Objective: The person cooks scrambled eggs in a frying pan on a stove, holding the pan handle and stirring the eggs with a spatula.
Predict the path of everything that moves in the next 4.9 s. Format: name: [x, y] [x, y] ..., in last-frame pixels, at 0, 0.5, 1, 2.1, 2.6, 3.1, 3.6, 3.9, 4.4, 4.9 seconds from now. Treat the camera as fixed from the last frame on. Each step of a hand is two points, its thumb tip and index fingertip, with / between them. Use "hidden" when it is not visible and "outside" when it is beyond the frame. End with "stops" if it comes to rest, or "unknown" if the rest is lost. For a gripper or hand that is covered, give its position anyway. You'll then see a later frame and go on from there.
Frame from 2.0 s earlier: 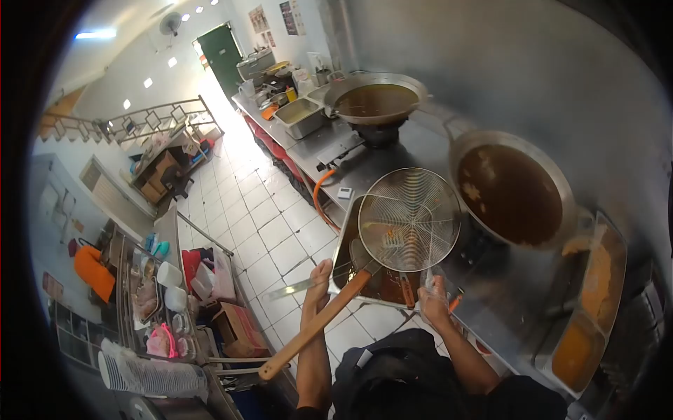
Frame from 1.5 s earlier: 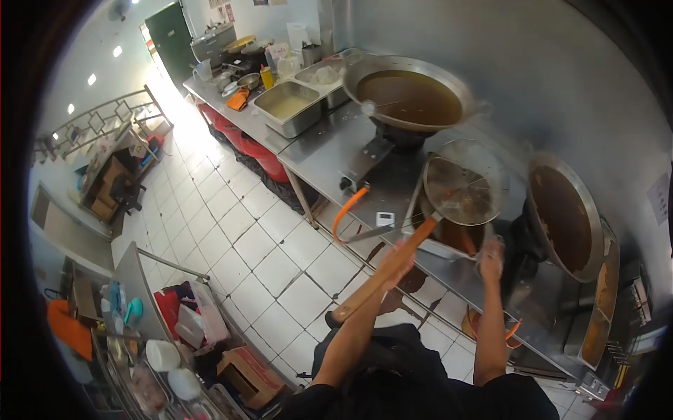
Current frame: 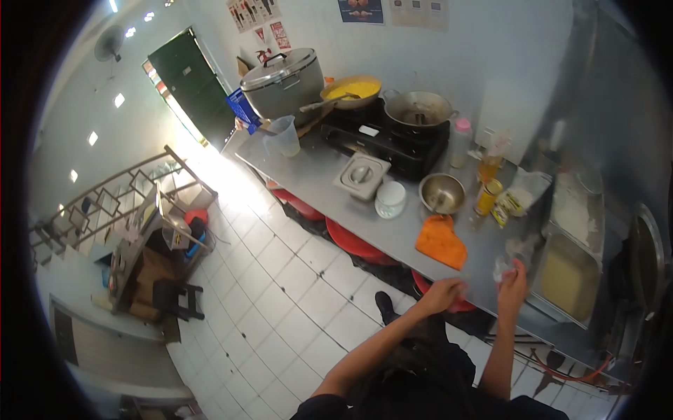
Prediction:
beige frying pan of scrambled eggs: [352, 92] [352, 92] [352, 91] [345, 89] [343, 87] [342, 87] [341, 87] [338, 85] stops
gray slotted spatula: [336, 100] [333, 90] [355, 93] [351, 79] [352, 88] [364, 85] [360, 75] [365, 86] [346, 85] [354, 87]
left hand: [463, 288]/[464, 288] [274, 191]/[292, 201] [311, 97]/[318, 100] stops
right hand: [513, 268]/[508, 269] [311, 99]/[317, 93] [339, 95]/[348, 88] [336, 76]/[342, 75] [341, 83]/[345, 81] [350, 84]/[356, 85] [353, 72]/[354, 69] [350, 80]/[355, 82] [329, 87]/[332, 79] [341, 86]/[345, 81]

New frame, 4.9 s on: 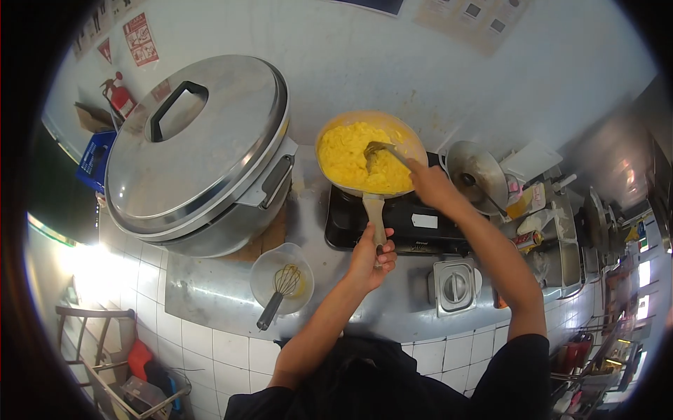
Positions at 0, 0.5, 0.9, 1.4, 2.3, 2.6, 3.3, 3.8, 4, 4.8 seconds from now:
gray slotted spatula: [388, 151] [371, 179] [402, 146] [401, 152] [400, 128] [358, 126] [381, 177] [417, 184] [396, 164] [404, 151]
left hand: [371, 224]/[390, 233] [370, 223]/[391, 232] [368, 243]/[365, 252] [376, 244]/[355, 249] [373, 222]/[386, 233] stops
right hand: [416, 177]/[411, 159] [404, 206]/[396, 186] [437, 168]/[436, 156] [441, 178]/[440, 165] [425, 147]/[424, 145] [399, 129]/[389, 122] [419, 209]/[408, 184] [464, 214]/[453, 190] [424, 193]/[423, 176] [444, 173]/[435, 160]

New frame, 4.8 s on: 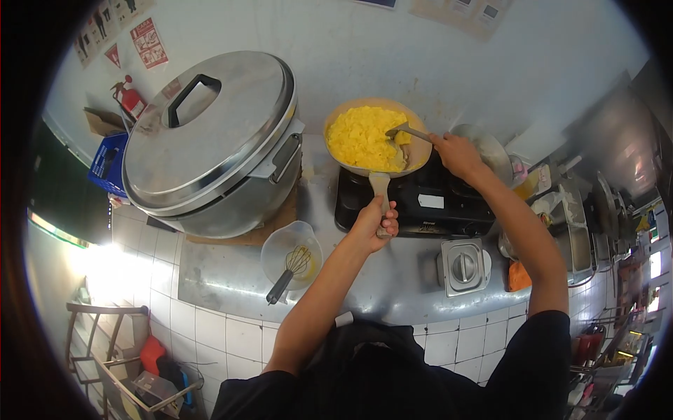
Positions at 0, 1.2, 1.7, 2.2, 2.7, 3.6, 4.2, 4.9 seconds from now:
beige frying pan of scrambled eggs: [377, 138] [369, 142] [376, 136] [382, 136] [381, 135] [391, 138] [390, 138] [383, 134]
gray slotted spatula: [406, 130] [379, 136] [360, 145] [387, 132] [402, 110] [399, 130] [397, 148] [389, 127]
right hand: [444, 149]/[435, 138] [414, 162]/[408, 146] [396, 174]/[387, 157] [410, 164]/[404, 149] [420, 133]/[418, 126] [417, 157]/[414, 140] [397, 177]/[398, 174] [416, 153]/[412, 138]

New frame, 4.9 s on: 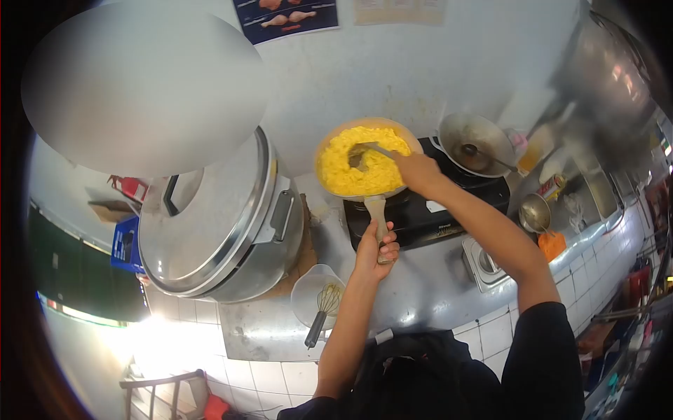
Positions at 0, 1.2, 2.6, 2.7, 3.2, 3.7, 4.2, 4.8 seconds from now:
beige frying pan of scrambled eggs: [369, 159] [358, 162] [363, 160] [365, 160] [357, 161] stops
gray slotted spatula: [371, 150] [384, 167] [362, 127] [361, 123] [405, 170] [393, 181] [393, 129] [381, 175]
right hand: [405, 167]/[397, 153] [419, 178]/[408, 166] [407, 134]/[392, 123] [404, 125]/[391, 116] [417, 184]/[414, 187] [442, 211]/[421, 187] [428, 135]/[425, 128] [437, 202]/[414, 180]

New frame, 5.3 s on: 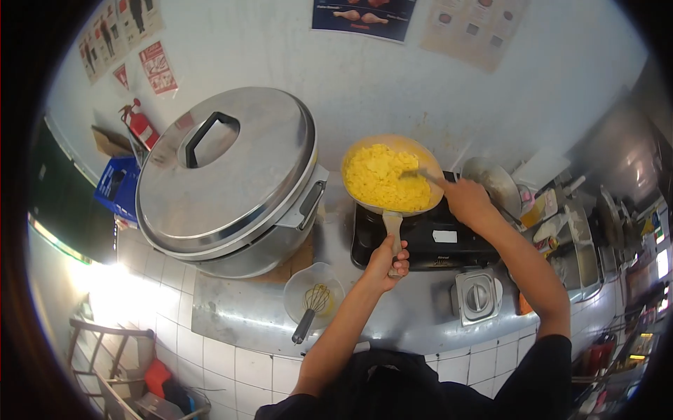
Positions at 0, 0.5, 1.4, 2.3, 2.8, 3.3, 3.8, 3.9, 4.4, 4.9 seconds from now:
gray slotted spatula: [421, 173] [409, 176] [431, 167] [438, 179] [418, 172] [400, 190] [424, 195] [415, 184] [423, 203] [412, 168]
right hand: [451, 196]/[438, 179] [434, 199]/[423, 182] [466, 181]/[456, 171] [481, 184]/[471, 177] [445, 197]/[440, 183] [430, 224]/[420, 204] [461, 218]/[451, 201] [443, 219]/[433, 197] [461, 214]/[453, 204] [453, 179]/[445, 172]

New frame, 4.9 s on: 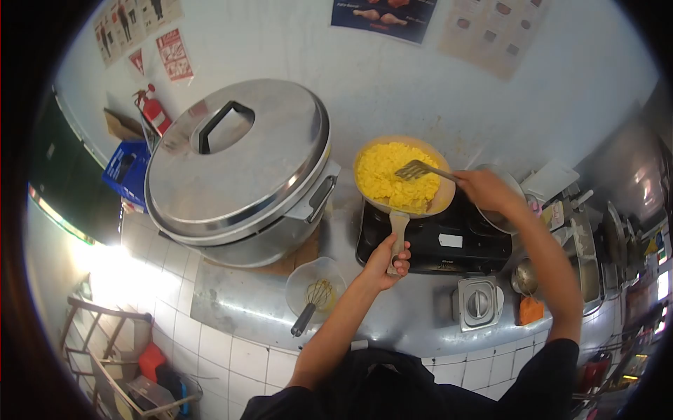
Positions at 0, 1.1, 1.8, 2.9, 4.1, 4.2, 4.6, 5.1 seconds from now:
gray slotted spatula: [423, 169] [431, 167] [427, 194] [421, 194] [408, 169] [421, 173] [416, 174] [429, 174]
right hand: [463, 182]/[455, 175] [463, 179]/[471, 183] [466, 227]/[455, 203] [448, 219]/[442, 201] [436, 195]/[430, 177] [443, 197]/[438, 179] [439, 205]/[436, 185] [458, 196]/[455, 188]

